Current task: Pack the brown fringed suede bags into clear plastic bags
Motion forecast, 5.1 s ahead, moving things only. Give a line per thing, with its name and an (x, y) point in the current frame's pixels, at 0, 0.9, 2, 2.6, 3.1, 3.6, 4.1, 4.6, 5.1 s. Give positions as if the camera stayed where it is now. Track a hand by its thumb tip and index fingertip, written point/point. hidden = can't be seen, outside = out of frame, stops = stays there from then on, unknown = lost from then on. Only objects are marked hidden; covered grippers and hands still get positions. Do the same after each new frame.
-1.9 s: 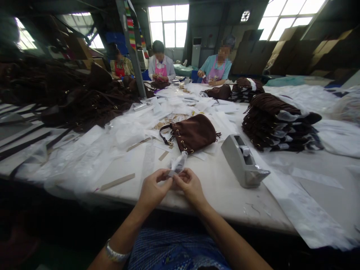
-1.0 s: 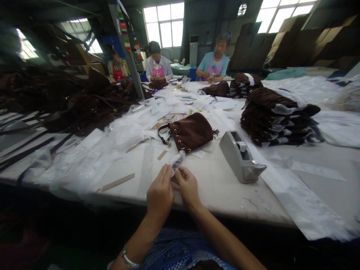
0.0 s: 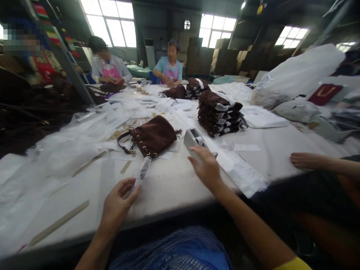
brown suede drawstring bag: (154, 136) (154, 136) (154, 136) (154, 136) (154, 136) (155, 134) (156, 132) (142, 136) (141, 139)
coiled strap in plastic wrap: (145, 170) (144, 170) (145, 168) (145, 168) (146, 168) (177, 159) (181, 148) stops
left hand: (140, 185)/(134, 180) (138, 186)/(133, 181) (135, 188)/(134, 181) (134, 187)/(132, 179) (137, 187)/(134, 180) (122, 158)/(128, 152) (123, 154)/(123, 152) (113, 201)/(121, 197) (89, 213)/(92, 202)
right hand: (188, 158)/(188, 151) (216, 160)/(217, 161) (137, 185)/(142, 187) (140, 182)/(138, 180) (138, 185)/(139, 185) (177, 154)/(176, 150) (155, 162)/(149, 159) (124, 184)/(105, 181) (112, 196)/(101, 198)

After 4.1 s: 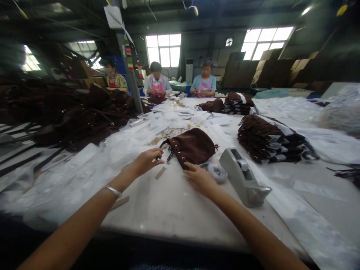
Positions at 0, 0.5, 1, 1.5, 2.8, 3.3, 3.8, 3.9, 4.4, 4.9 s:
brown suede drawstring bag: (192, 146) (182, 149) (180, 152) (179, 151) (177, 150) (176, 149) (180, 149) (180, 150) stops
narrow clear plastic sleeve: hidden hidden hidden hidden hidden (58, 197) (94, 257) outside (122, 215) (137, 241)
left hand: (162, 162)/(162, 160) (151, 209)/(158, 207) (133, 213)/(134, 202) (140, 213)/(138, 207) (54, 166)/(54, 168) (53, 169)/(57, 170) unknown
right hand: (189, 178)/(183, 173) (162, 194)/(148, 186) (150, 202)/(141, 200) (145, 217)/(139, 207) (146, 215)/(146, 219) (143, 207)/(141, 210) (141, 205)/(144, 208) (140, 206)/(143, 209) (140, 216)/(141, 218) (141, 207)/(142, 210)

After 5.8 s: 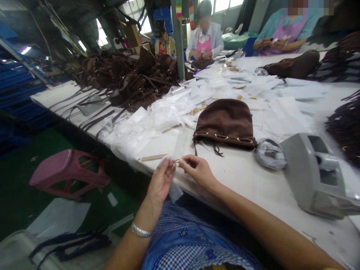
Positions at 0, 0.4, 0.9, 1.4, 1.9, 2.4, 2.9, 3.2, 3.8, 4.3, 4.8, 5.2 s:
narrow clear plastic sleeve: (172, 180) (173, 180) (170, 178) (167, 168) (170, 166) (163, 162) (162, 164) (162, 164) (172, 162) (179, 163) (182, 160) (183, 152)
left hand: (168, 161)/(167, 159) (173, 162)/(172, 161) (173, 161)/(171, 158) (174, 162)/(174, 161) (175, 162)/(177, 163) (173, 159)/(173, 161) (177, 160)/(177, 161) (177, 161)/(179, 162) (177, 167)/(176, 158) (182, 164)/(183, 164) (186, 159)/(185, 162) (187, 153)/(186, 157)
right hand: (180, 163)/(179, 164) (180, 163)/(181, 164) (183, 163)/(180, 155) (183, 162)/(181, 161) (183, 165)/(181, 163) (184, 163)/(181, 156) (187, 161)/(182, 162) (186, 162)/(181, 157) (185, 163)/(181, 160) (187, 159)/(182, 152) (188, 155)/(188, 156) (196, 144)/(192, 143)

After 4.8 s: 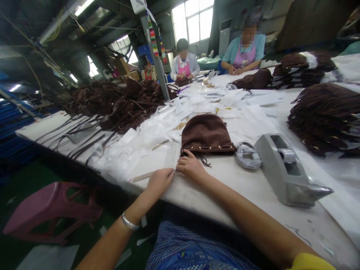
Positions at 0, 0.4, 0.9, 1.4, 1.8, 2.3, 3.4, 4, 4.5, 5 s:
brown suede drawstring bag: (206, 134) (206, 134) (206, 135) (207, 134) (205, 136) (201, 139) (197, 139) (198, 138) (196, 138) (195, 139)
narrow clear plastic sleeve: (171, 174) (172, 166) (168, 170) (163, 180) (166, 178) (167, 180) (170, 181) (171, 176) (170, 176) (164, 177)
left hand: (175, 173)/(175, 176) (175, 166)/(175, 171) (179, 158)/(179, 155) (161, 173)/(160, 170) (163, 187)/(165, 175) (168, 187)/(167, 173) (166, 191)/(168, 184) (171, 192)/(171, 193) (171, 193)/(170, 193) (164, 193)/(167, 187)
right hand: (177, 169)/(177, 169) (184, 156)/(180, 156) (183, 162)/(177, 155) (182, 159)/(179, 158) (182, 158)/(178, 157) (168, 210)/(165, 203) (167, 190)/(171, 183) (175, 184)/(172, 186) (173, 185)/(170, 184) (171, 188)/(171, 187)

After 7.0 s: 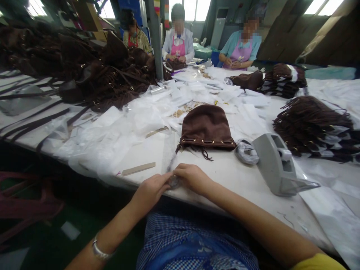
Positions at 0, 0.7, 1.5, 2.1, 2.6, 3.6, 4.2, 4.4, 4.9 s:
brown suede drawstring bag: (206, 127) (207, 128) (211, 128) (214, 129) stops
left hand: (168, 185)/(173, 174) (165, 180)/(166, 174) (174, 176)/(175, 176) (171, 177)/(174, 167) (174, 177)/(172, 166) (181, 173)/(176, 169) (179, 168)/(177, 168) (180, 167)/(177, 167) (179, 167)/(174, 166)
right hand: (179, 176)/(174, 179) (176, 177)/(174, 178) (174, 174)/(173, 170) (178, 178)/(172, 169) (177, 176)/(174, 173) (185, 169)/(177, 166) (183, 167)/(176, 164) (185, 165)/(177, 164) (184, 172)/(181, 173)

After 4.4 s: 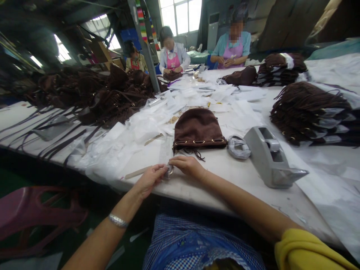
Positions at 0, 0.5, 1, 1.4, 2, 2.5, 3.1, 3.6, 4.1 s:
brown suede drawstring bag: (199, 129) (198, 128) (195, 130) (195, 131) (195, 132) (193, 131) (186, 130) (188, 130) (193, 130)
left hand: (169, 167)/(170, 168) (167, 166)/(165, 166) (170, 172)/(168, 173) (168, 178)/(166, 174) (167, 178)/(164, 174) (169, 176)/(167, 174) (167, 176)/(168, 175) (166, 175)/(167, 175) (163, 173)/(165, 173)
right hand: (175, 165)/(168, 165) (173, 171)/(172, 172) (168, 173)/(173, 176) (168, 177)/(171, 180) (256, 162)/(253, 160) (188, 156)/(183, 155) (152, 141)/(151, 142) (154, 142)/(152, 140) (151, 137)/(155, 138)

